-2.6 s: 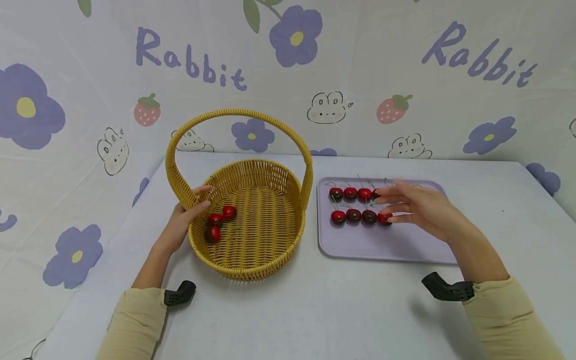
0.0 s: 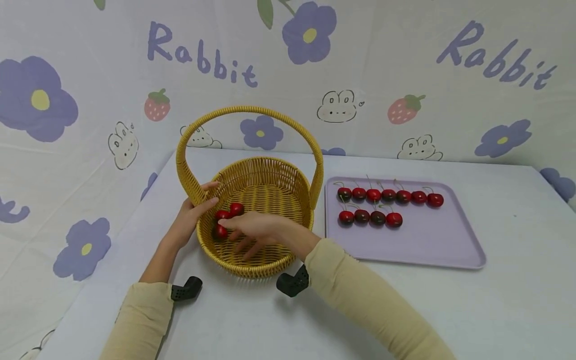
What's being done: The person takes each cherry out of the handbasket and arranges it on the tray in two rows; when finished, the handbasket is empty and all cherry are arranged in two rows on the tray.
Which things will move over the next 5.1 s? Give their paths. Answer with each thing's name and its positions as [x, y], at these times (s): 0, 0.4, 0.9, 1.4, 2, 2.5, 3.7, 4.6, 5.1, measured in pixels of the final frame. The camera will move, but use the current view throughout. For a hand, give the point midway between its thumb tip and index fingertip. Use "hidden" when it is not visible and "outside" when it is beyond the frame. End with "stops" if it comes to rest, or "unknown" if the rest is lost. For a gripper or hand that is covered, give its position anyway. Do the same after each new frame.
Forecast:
red cherry: [220, 232] [219, 236] [215, 240] [219, 244] [247, 229] [269, 219] [373, 205] [416, 218] [412, 222]
right hand: [234, 222] [231, 225] [227, 233] [228, 238] [252, 223] [274, 215] [372, 201] [411, 213] [406, 217]

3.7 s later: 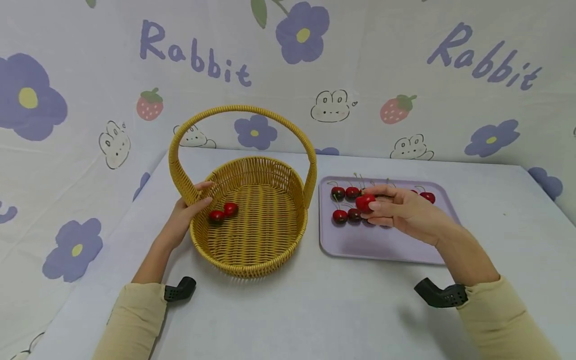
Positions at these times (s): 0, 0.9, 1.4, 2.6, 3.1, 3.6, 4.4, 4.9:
red cherry: [365, 203] [408, 216] [405, 220] stops
right hand: [365, 200] [404, 212] [399, 215] [396, 213] [399, 211] [407, 194] [349, 203] [298, 206]

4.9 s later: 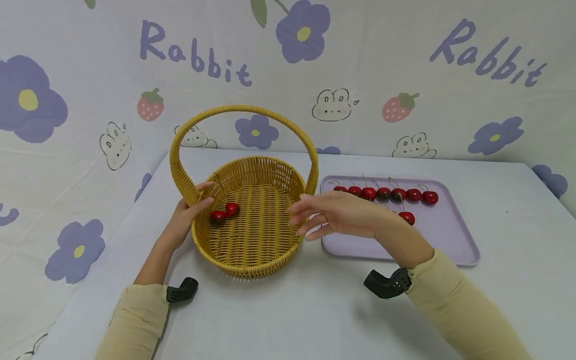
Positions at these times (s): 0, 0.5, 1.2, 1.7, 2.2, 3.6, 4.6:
red cherry: [217, 217] [217, 217] [217, 217] [217, 217] [217, 217] [216, 247] [240, 232]
right hand: [300, 206] [268, 198] [244, 200] [235, 203] [231, 205] [230, 242] [248, 229]

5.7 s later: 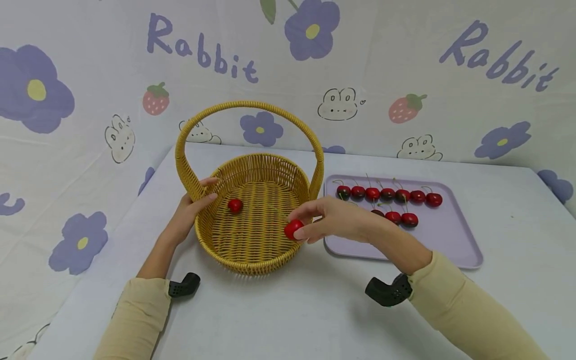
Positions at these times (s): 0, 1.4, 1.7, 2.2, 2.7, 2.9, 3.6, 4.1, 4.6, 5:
red cherry: [294, 230] [432, 226] [437, 228] [431, 223] [426, 221] stops
right hand: [296, 224] [424, 219] [427, 222] [420, 217] [417, 215] [417, 214] [417, 214] [421, 214] [432, 205] [420, 197]

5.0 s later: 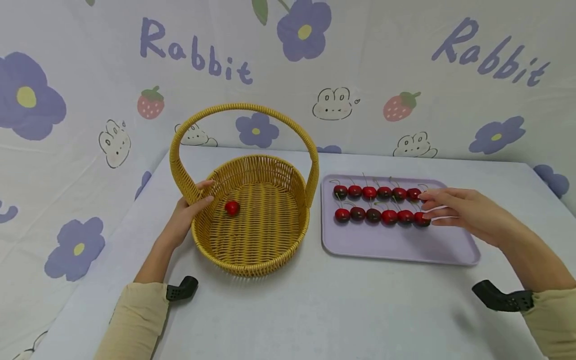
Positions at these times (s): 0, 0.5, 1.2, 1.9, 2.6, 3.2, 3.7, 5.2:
red cherry: [232, 208] [232, 208] [232, 208] [232, 208] [232, 208] [232, 208] [224, 213] [215, 226]
right hand: [417, 195] [376, 201] [300, 202] [256, 186] [249, 181] [242, 189] [236, 199] [227, 220]

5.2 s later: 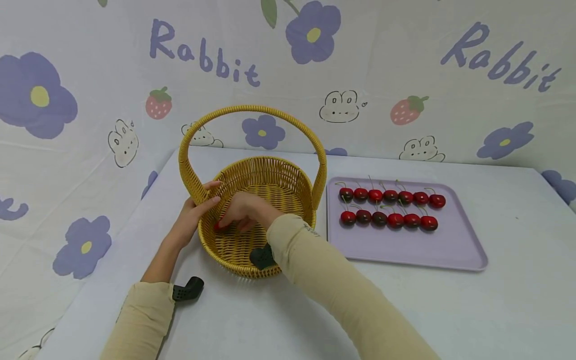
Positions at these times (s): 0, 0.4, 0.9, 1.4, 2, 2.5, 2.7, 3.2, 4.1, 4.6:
red cherry: [221, 226] [220, 234] [220, 241] [230, 231] [255, 213] [292, 214] [308, 217] [346, 227] [429, 221] [447, 222]
right hand: [234, 221] [230, 227] [229, 236] [234, 228] [252, 211] [290, 213] [302, 215] [341, 221] [420, 213] [434, 213]

